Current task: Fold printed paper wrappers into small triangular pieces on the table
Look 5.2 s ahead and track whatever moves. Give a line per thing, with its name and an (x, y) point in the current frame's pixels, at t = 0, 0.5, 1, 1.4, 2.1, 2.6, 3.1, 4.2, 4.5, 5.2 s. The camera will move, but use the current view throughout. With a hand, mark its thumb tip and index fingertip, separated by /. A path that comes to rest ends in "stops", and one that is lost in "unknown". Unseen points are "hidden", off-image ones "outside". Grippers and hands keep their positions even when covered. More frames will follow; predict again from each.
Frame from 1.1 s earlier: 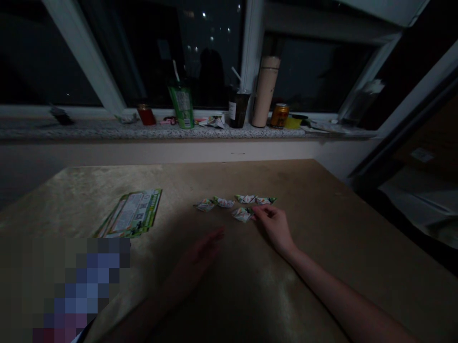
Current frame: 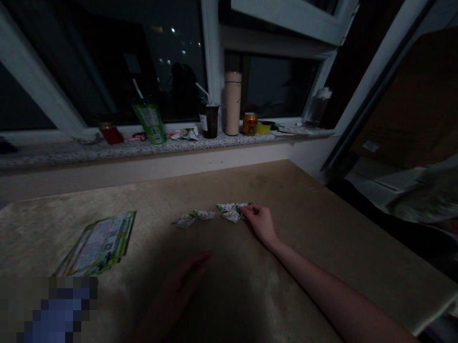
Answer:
green and white printed paper wrapper: (99, 244) (99, 244) (99, 244) (99, 244) (99, 244) (99, 244) (99, 244) (110, 245) (113, 246) (137, 253)
left hand: (201, 268)/(208, 256) (202, 268)/(208, 255) (203, 266)/(209, 254) (204, 266)/(210, 254) (205, 271)/(214, 259) (178, 262)/(185, 249) (144, 260)/(129, 240) (123, 266)/(100, 248) (123, 266)/(95, 248) (135, 275)/(141, 242)
right hand: (241, 207)/(242, 213) (242, 208)/(243, 213) (243, 209)/(243, 212) (232, 223)/(229, 226) (219, 243)/(216, 243) (199, 253)/(192, 249) (158, 251)/(152, 244) (141, 243)/(130, 240) (148, 245)/(136, 241) (163, 250)/(146, 248)

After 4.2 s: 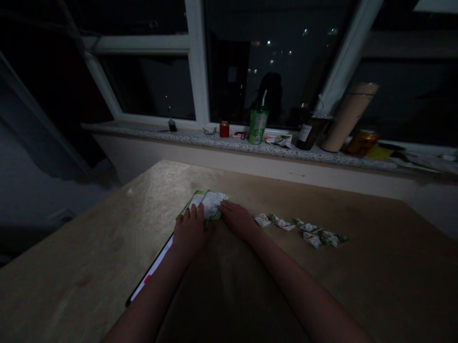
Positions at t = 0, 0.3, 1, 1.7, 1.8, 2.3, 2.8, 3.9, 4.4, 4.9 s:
green and white printed paper wrapper: (208, 206) (209, 208) (224, 222) (250, 250) (256, 254) (283, 273) (294, 272) stops
left hand: (212, 226)/(202, 205) (211, 225)/(199, 204) (219, 237)/(226, 214) (249, 277)/(253, 246) (255, 281)/(258, 250) (272, 303)/(284, 272) (269, 289)/(281, 273) (284, 318)/(289, 281) (282, 308)/(288, 276) (287, 318)/(296, 281)
right hand: (223, 215)/(216, 208) (228, 219)/(221, 211) (240, 230)/(229, 221) (267, 269)/(248, 257) (276, 273)/(255, 259) (307, 300)/(285, 275) (304, 311)/(295, 282) (299, 268)/(293, 259) (296, 277)/(289, 262) (296, 276)/(288, 264)

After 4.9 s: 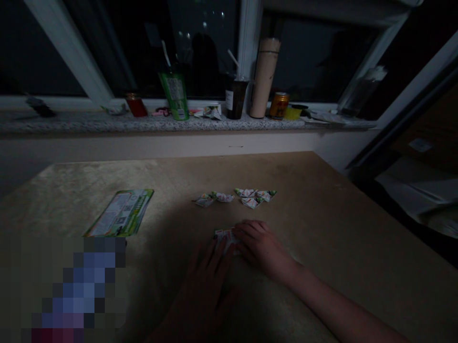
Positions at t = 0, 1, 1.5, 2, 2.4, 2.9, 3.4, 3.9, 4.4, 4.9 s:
left hand: (233, 284)/(237, 249) (234, 285)/(238, 249) (234, 287)/(237, 250) (233, 287)/(237, 249) (238, 300)/(237, 253) (235, 318)/(235, 258) (237, 323)/(237, 259) stops
right hand: (237, 245)/(231, 237) (238, 246)/(232, 238) (239, 245)/(236, 236) (237, 245)/(236, 238) (239, 247)/(230, 237) (241, 252)/(232, 230) (239, 254)/(233, 222) (241, 254)/(233, 220) (247, 252)/(235, 220) (251, 249)/(239, 222)

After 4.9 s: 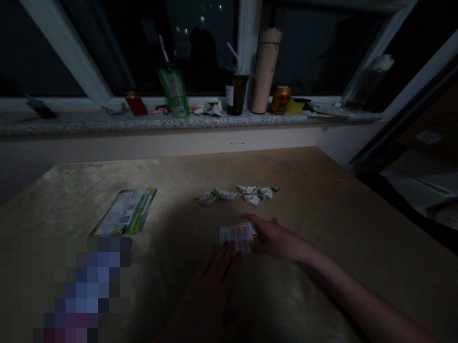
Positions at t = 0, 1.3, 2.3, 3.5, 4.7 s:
left hand: (243, 317)/(242, 258) (230, 248)/(233, 242) (213, 251)/(231, 236) (223, 242)/(230, 231) (226, 245)/(234, 243)
right hand: (255, 246)/(242, 219) (244, 246)/(246, 246) (244, 246)/(244, 245) (254, 250)/(248, 229) (243, 261)/(250, 254)

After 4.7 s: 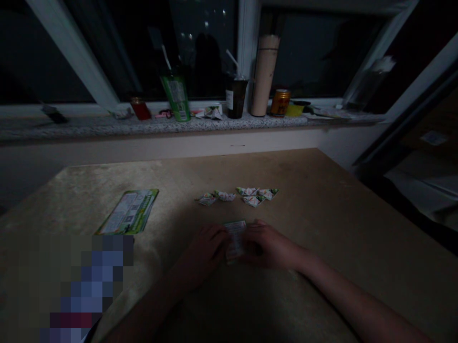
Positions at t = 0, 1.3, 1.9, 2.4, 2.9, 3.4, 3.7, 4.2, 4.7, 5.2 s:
left hand: (225, 245)/(233, 243) (226, 237)/(232, 224) (225, 240)/(224, 234) (224, 244)/(227, 240) (222, 245)/(228, 239) (224, 250)/(234, 237) (245, 275)/(240, 242) (243, 271)/(238, 240) (244, 272)/(239, 239) (244, 275)/(238, 239)
right hand: (241, 262)/(248, 255) (236, 234)/(235, 237) (235, 229)/(233, 232) (236, 227)/(235, 232) (236, 226)/(235, 229) (236, 228)/(233, 230) stops

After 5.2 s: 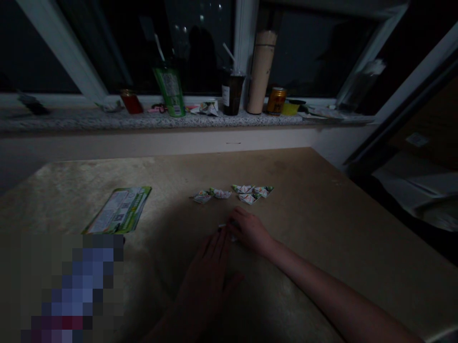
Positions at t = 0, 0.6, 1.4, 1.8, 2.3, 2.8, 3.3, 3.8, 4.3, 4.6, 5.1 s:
left hand: (239, 272)/(233, 237) (228, 266)/(229, 232) (235, 270)/(228, 235) (235, 270)/(227, 234) (236, 271)/(229, 233) (234, 272)/(228, 233) (235, 273)/(232, 234) (239, 289)/(231, 235) stops
right hand: (230, 225)/(228, 225) (229, 224)/(228, 224) (230, 224)/(228, 224) (229, 224)/(228, 224) (229, 225)/(227, 224) (231, 224)/(232, 224) (231, 224)/(231, 224) (245, 246)/(235, 235) (245, 247)/(236, 237) (243, 252)/(232, 245) (244, 248)/(237, 244)

